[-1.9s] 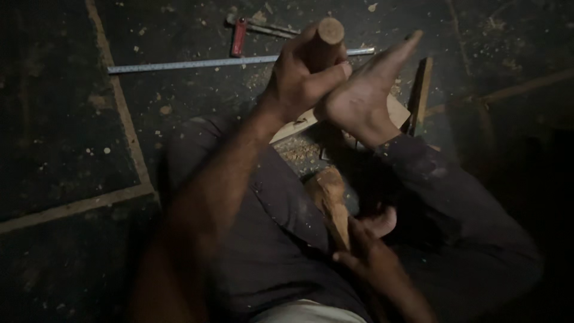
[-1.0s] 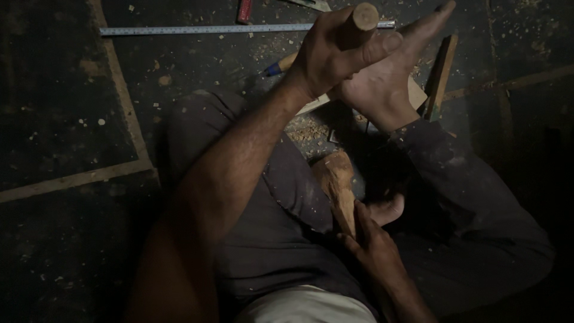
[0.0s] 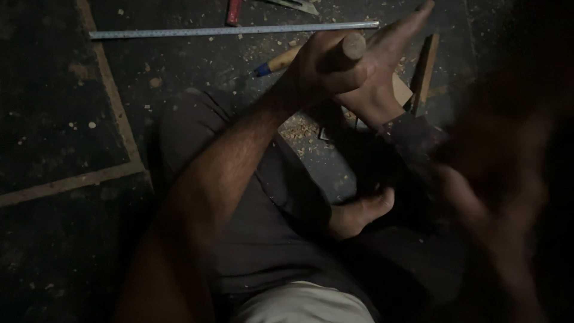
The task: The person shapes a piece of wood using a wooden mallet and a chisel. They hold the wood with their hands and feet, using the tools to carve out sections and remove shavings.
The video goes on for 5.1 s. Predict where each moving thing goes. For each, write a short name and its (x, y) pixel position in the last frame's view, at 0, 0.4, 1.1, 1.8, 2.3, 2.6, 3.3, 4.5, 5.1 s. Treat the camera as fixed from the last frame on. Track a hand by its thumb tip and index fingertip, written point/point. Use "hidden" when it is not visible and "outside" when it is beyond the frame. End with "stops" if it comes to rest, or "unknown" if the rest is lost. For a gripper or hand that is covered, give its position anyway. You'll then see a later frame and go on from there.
wooden-handled chisel: (341, 57) (336, 58) (315, 67) (311, 41) (318, 46) (333, 73) hidden (314, 71) (327, 83)
wooden mallet: (502, 126) (529, 111) (397, 48) (475, 83) (478, 89) (495, 85) (363, 60) (461, 95) (475, 95)
left hand: (369, 74)/(376, 52) (354, 83)/(354, 53) (331, 90)/(343, 76) (346, 46)/(334, 48) (354, 56)/(349, 56) (361, 67)/(342, 69) (348, 72)/(344, 36) (351, 71)/(329, 71) (353, 91)/(332, 86)
right hand: (442, 173)/(498, 115) (449, 149)/(481, 96) (403, 147)/(458, 74) (424, 170)/(480, 107) (428, 166)/(487, 105) (433, 168)/(507, 100) (397, 145)/(406, 86) (416, 172)/(480, 112) (425, 173)/(495, 109)

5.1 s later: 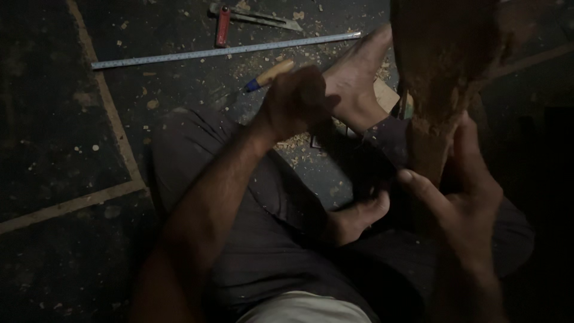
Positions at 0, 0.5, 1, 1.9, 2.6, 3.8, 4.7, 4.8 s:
wooden-handled chisel: (307, 93) (296, 87) (287, 82) hidden (273, 82) hidden hidden hidden
wooden mallet: (439, 94) (351, 83) (382, 82) (302, 84) (405, 80) (309, 73) (283, 69) (301, 56)
left hand: (332, 99)/(312, 96) (327, 95)/(321, 79) (314, 81)/(305, 85) (315, 87)/(308, 58) (300, 84)/(287, 89) (310, 93)/(304, 72) (302, 89)/(287, 56) (300, 97)/(289, 70)
right hand: (402, 172)/(459, 106) (369, 169)/(401, 110) (368, 166)/(415, 97) (345, 148)/(340, 95) (378, 177)/(450, 96) (329, 155)/(355, 91) (334, 145)/(334, 78) (341, 139)/(368, 66)

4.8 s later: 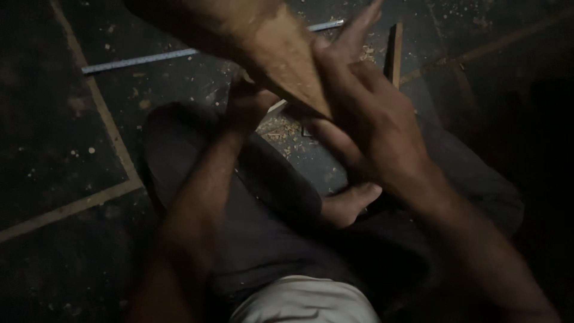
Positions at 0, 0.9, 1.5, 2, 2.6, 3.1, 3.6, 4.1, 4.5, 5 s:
wooden-handled chisel: hidden hidden (234, 53) (235, 72) (221, 87) (226, 85) (231, 86) (229, 88) (227, 82) (231, 85)
wooden mallet: (265, 45) (276, 88) (367, 124) (366, 117) (363, 124) stops
left hand: (288, 90)/(275, 66) (282, 88)/(280, 69) (271, 40)/(255, 30) (257, 65)/(250, 69) (243, 74)/(236, 76) (248, 76)/(240, 78) (254, 80)/(245, 81) (253, 81)/(245, 82) (249, 75)/(242, 77) (255, 82)/(246, 83)
right hand: (314, 121)/(325, 48) (322, 147)/(319, 96) (362, 167)/(375, 134) (362, 165)/(373, 139) (359, 171)/(373, 143) stops

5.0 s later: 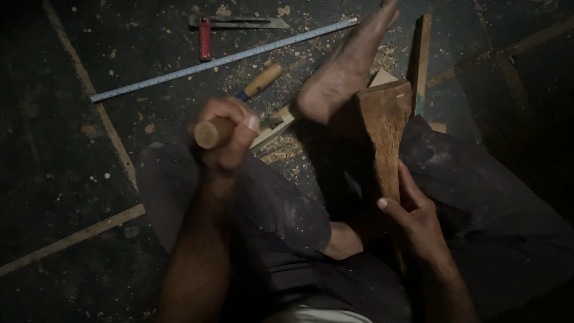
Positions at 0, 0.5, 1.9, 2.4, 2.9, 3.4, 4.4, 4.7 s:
wooden mallet: (386, 141) (335, 101) (232, 114) (264, 121) (250, 110) (250, 113) (300, 112) (311, 112)
left hand: (250, 122)/(241, 124) (274, 118)/(263, 116) (285, 109)/(275, 101) (288, 101)/(277, 91) (290, 89)/(279, 76) (292, 105)/(284, 89) (312, 106)/(305, 90) (293, 104)/(292, 96)
right hand: (381, 202)/(398, 161) (375, 203)/(401, 121) (357, 191)/(360, 124) (353, 171)/(314, 120) (353, 167)/(323, 116) (351, 189)/(340, 124) (355, 186)/(352, 127) (355, 188)/(361, 128)

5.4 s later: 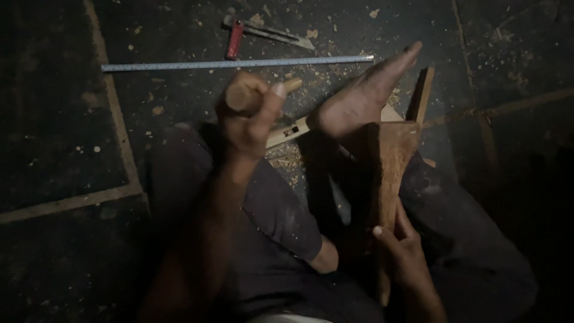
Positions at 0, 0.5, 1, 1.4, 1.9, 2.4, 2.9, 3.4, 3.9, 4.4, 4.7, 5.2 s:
wooden-handled chisel: (251, 102) (259, 99) (259, 101) (259, 100) (274, 99) hidden hidden hidden hidden hidden (268, 114) (279, 113)
wooden mallet: (391, 175) (394, 173) (393, 169) (402, 165) (424, 113) (318, 91) (306, 78) (340, 94) (310, 116) (327, 111) (358, 110) (405, 143)
left hand: (274, 84)/(269, 99) (281, 82)/(277, 96) (281, 84)/(277, 98) (283, 86)/(277, 98) (304, 89)/(293, 99) (320, 107)/(298, 79) (311, 109)/(300, 89) (305, 118)/(297, 98) (304, 116)/(297, 95) (300, 120)/(295, 100) (290, 114)/(283, 117) (305, 103)/(292, 109)
right hand: (375, 229)/(393, 195) (378, 228)/(389, 195) (379, 232)/(393, 198) (385, 233)/(407, 192) (402, 207)/(460, 128) (381, 179)/(381, 111) (385, 176)/(385, 102) (384, 180)/(411, 112) (376, 187)/(364, 131) (373, 190)/(399, 132) (370, 192)/(392, 136) (402, 225)/(424, 172)

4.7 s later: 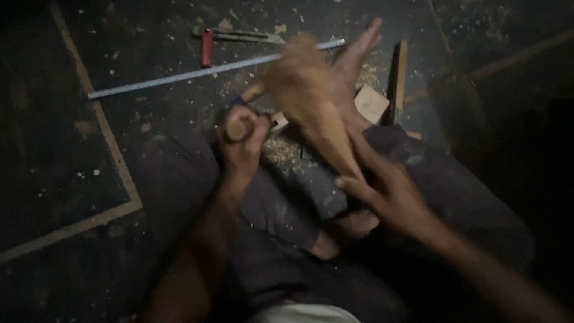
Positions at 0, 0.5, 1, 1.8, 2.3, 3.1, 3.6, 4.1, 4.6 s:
wooden-handled chisel: (242, 127) (241, 125) hidden hidden (239, 137) (246, 96) hidden hidden hidden
wooden mallet: (316, 109) (369, 132) (284, 136) (285, 131) (322, 124) (365, 116) (298, 118) (321, 116) (259, 116)
left hand: (263, 123)/(257, 127) (264, 112)/(253, 119) (283, 126)/(277, 127) (290, 126)/(281, 114) (269, 118)/(258, 94) (274, 97)/(266, 99) (285, 119)/(275, 95) (280, 124)/(270, 103) (276, 126)/(269, 107)
right hand: (341, 183)/(353, 127) (378, 210)/(392, 156) (350, 194)/(339, 137) (345, 188)/(338, 141) (356, 205)/(371, 143) (372, 213)/(406, 142) (337, 198)/(353, 134) (340, 206)/(367, 140) (324, 194)/(332, 130)

